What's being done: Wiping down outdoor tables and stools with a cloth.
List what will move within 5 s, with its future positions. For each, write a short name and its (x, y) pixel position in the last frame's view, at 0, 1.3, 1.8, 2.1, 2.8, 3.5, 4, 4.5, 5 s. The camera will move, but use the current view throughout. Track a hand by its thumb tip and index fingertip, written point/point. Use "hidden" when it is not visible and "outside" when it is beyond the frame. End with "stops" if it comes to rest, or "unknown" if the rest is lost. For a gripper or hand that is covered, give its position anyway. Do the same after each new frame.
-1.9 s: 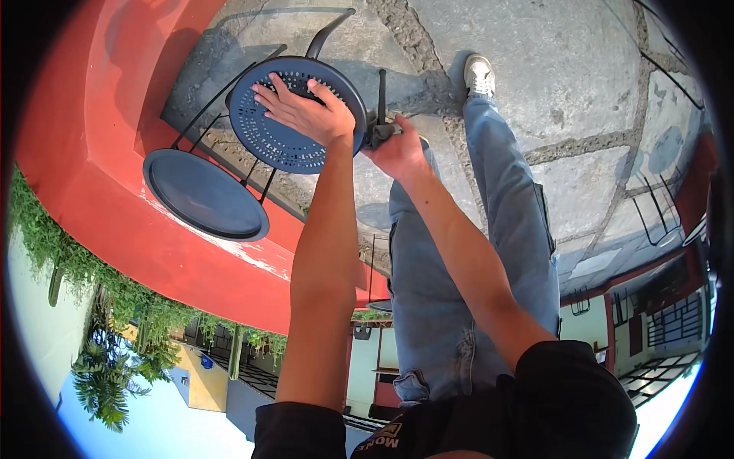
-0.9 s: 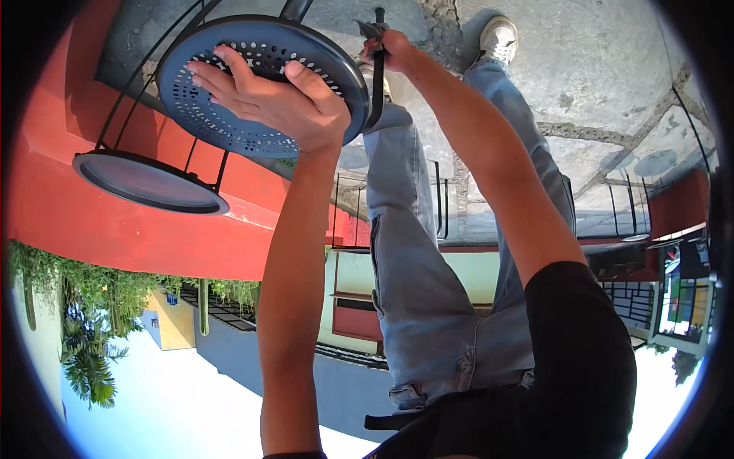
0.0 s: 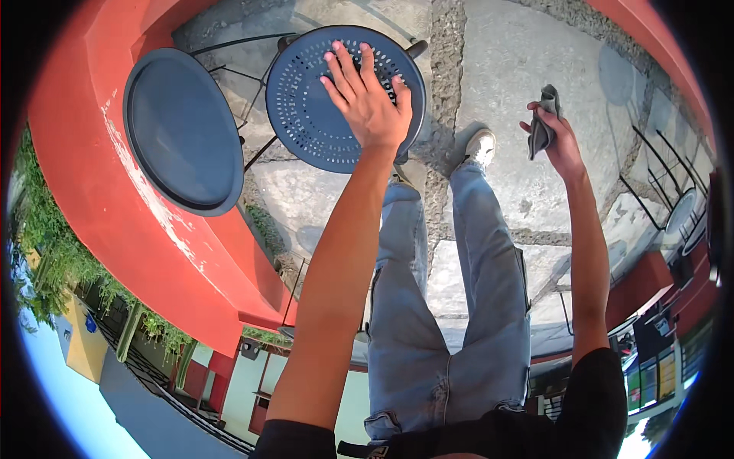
gray cleaning cloth: (544, 122) (284, 323) (241, 448) (296, 452) outside (238, 432) (188, 415) (121, 375) (108, 312)
left hand: (398, 80)/(364, 47) (311, 354)/(284, 316) (249, 453)/(219, 442) (294, 457)/(274, 426) outside (228, 430)/(224, 430) (195, 410)/(186, 410) (121, 379)/(122, 372) (110, 313)/(111, 299)
right hand: (542, 109)/(529, 106) (285, 340)/(288, 312) (234, 457)/(224, 432) outside/(283, 449) outside (227, 433)/(219, 429) (191, 423)/(170, 420) (89, 366)/(90, 355) (83, 313)/(84, 299)

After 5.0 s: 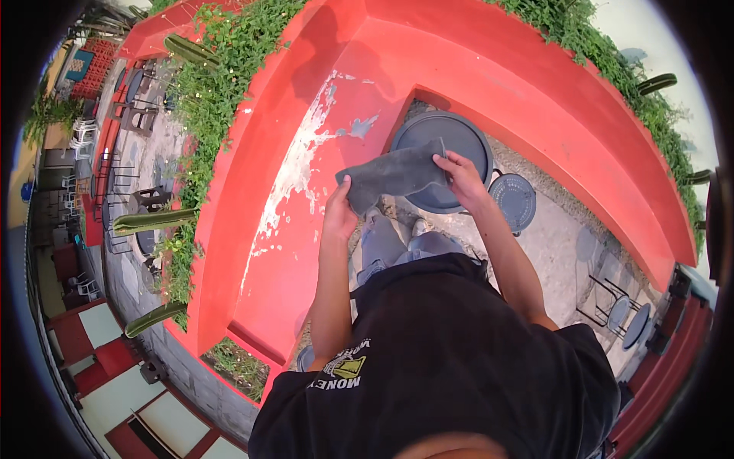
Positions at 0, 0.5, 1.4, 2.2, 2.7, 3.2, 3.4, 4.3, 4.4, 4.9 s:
gray cleaning cloth: (393, 174) (387, 151) (495, 168) (423, 144) (464, 142) (478, 154) (411, 171) (407, 205) (393, 193) (463, 165)
left hand: (347, 176)/(357, 172) (386, 148)/(393, 153) (394, 163)/(394, 152) (398, 144)/(395, 147) (400, 146)/(398, 150) (395, 149)/(392, 143) (388, 148)/(385, 145) (395, 146)/(392, 148) (396, 145)/(395, 147) (397, 143)/(399, 141)
right hand: (436, 154)/(430, 152) (386, 170)/(383, 155) (481, 167)/(492, 163) (406, 152)/(415, 137) (444, 145)/(457, 137) (453, 156)/(466, 146) (408, 184)/(412, 167) (406, 208)/(406, 205) (401, 190)/(400, 184) (456, 169)/(466, 156)

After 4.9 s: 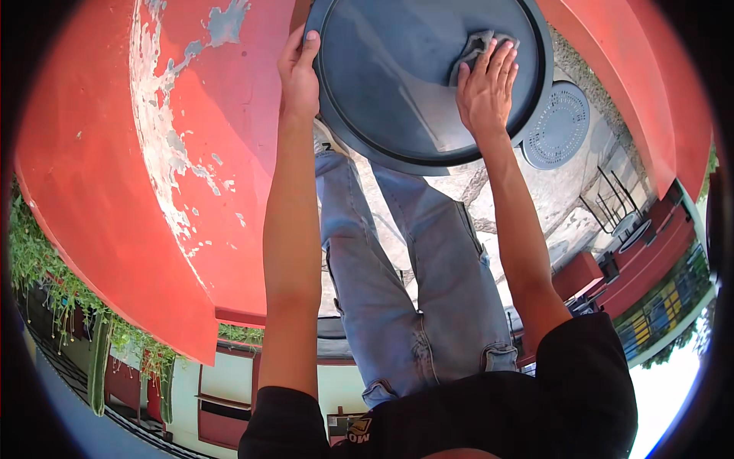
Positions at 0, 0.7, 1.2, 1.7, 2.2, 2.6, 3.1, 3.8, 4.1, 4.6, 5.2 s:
gray cleaning cloth: (481, 55) (470, 34) (450, 68) (456, 48) (455, 2) outside (433, 123) (503, 96) (530, 30) (508, 11) (342, 74)
left hand: (316, 30)/(318, 20) (324, 27)/(321, 22) (323, 88)/(306, 64) (324, 50)/(329, 51) (319, 53)/(327, 67) (303, 56)/(315, 62) (291, 55)/(290, 53) (314, 48)/(308, 38) (317, 51)/(311, 37) (319, 53)/(314, 42) (315, 51)/(336, 38)
right hand: (469, 64)/(493, 41) (473, 42)/(476, 32) (511, 86)/(508, 78) (405, 52)/(442, 26) (413, 3)/outside (437, 9)/outside (405, 121)/(446, 119) (494, 83)/(525, 86) (527, 33)/(540, 29) (508, 26)/(514, 6) (350, 87)/(355, 76)

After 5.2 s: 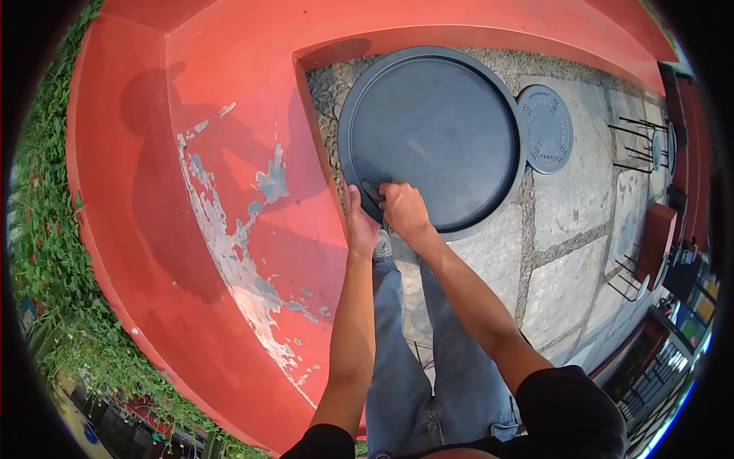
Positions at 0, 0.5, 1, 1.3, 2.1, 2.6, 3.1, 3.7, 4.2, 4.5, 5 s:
gray cleaning cloth: (377, 194) (486, 42) (433, 53) (328, 188) (595, 390) (558, 418) (585, 430) (571, 435) (532, 451) (481, 435) (447, 400)
left hand: (351, 185)/(360, 169) (357, 187)/(357, 170) (355, 191)/(370, 183) (322, 221)/(335, 199) (287, 207)/(290, 182) (662, 269)/(656, 248) (593, 434)/(599, 426) (575, 445)/(573, 442) (535, 458)/outside (523, 443)/(520, 437) (507, 410)/(505, 405)
right hand: (388, 201)/(387, 191) (500, 46)/(497, 45) (437, 63)/(440, 40) (347, 184)/(334, 175) (600, 406)/(604, 402) (563, 432)/(570, 421) (588, 442)/(589, 434) (563, 453)/(561, 444) outside/(524, 454) (480, 442)/(478, 436) (457, 394)/(449, 405)

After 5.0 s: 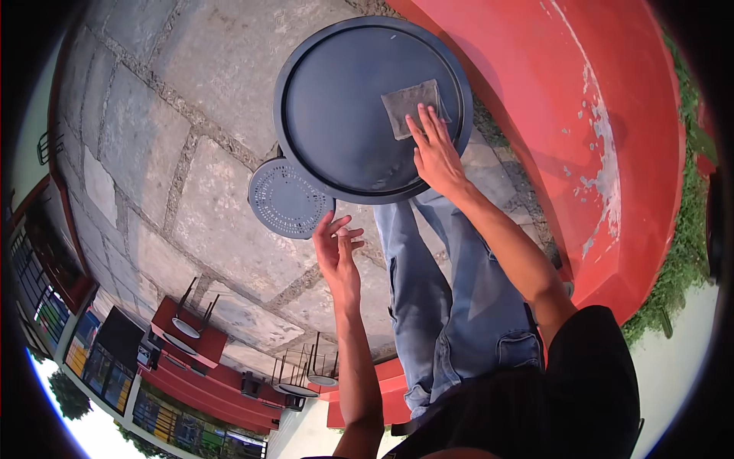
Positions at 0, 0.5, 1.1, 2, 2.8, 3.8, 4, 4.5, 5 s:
gray cleaning cloth: (414, 109) (434, 87) (302, 96) (420, 84) (313, 123) (381, 25) (436, 53) (378, 45) (307, 44)
left hand: (341, 225)/(329, 210) (275, 124)/(271, 115) (277, 125)/(279, 114) (270, 137)/(266, 131) (298, 153)/(305, 150) (299, 151)/(308, 161) (297, 153)/(308, 161) (303, 148)/(315, 151) (305, 156)/(313, 148)
right hand: (421, 144)/(413, 110) (415, 100)/(424, 77) (313, 114)/(300, 111) (417, 73)/(409, 65) (327, 139)/(308, 132) (394, 45)/(385, 21) (435, 78)/(444, 60) (393, 184)/(405, 182) (314, 39)/(305, 43)

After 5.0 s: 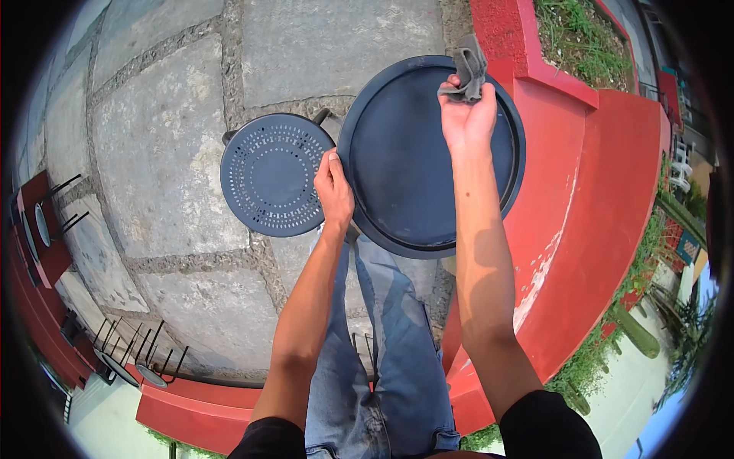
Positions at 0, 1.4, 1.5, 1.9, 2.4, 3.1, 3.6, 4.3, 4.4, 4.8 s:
gray cleaning cloth: (467, 73) (365, 141) (361, 149) (499, 133) (364, 187) (373, 154) (442, 204) (409, 208) (394, 227) (474, 127)
left hand: (336, 153)/(345, 150) (335, 150)/(332, 141) (332, 152)/(327, 142) (327, 150)/(324, 145) (324, 149)/(316, 141) (321, 149)/(310, 142) (323, 147)/(311, 138) (325, 152)/(311, 144) (328, 152)/(315, 143) (334, 151)/(317, 143)
right hand: (477, 78)/(467, 72) (375, 169)/(353, 151) (376, 175)/(351, 159) (490, 150)/(494, 126) (364, 212)/(352, 197) (372, 177)/(362, 163) (442, 224)/(434, 206) (410, 229)/(400, 213) (397, 249)/(387, 235) (467, 139)/(465, 119)

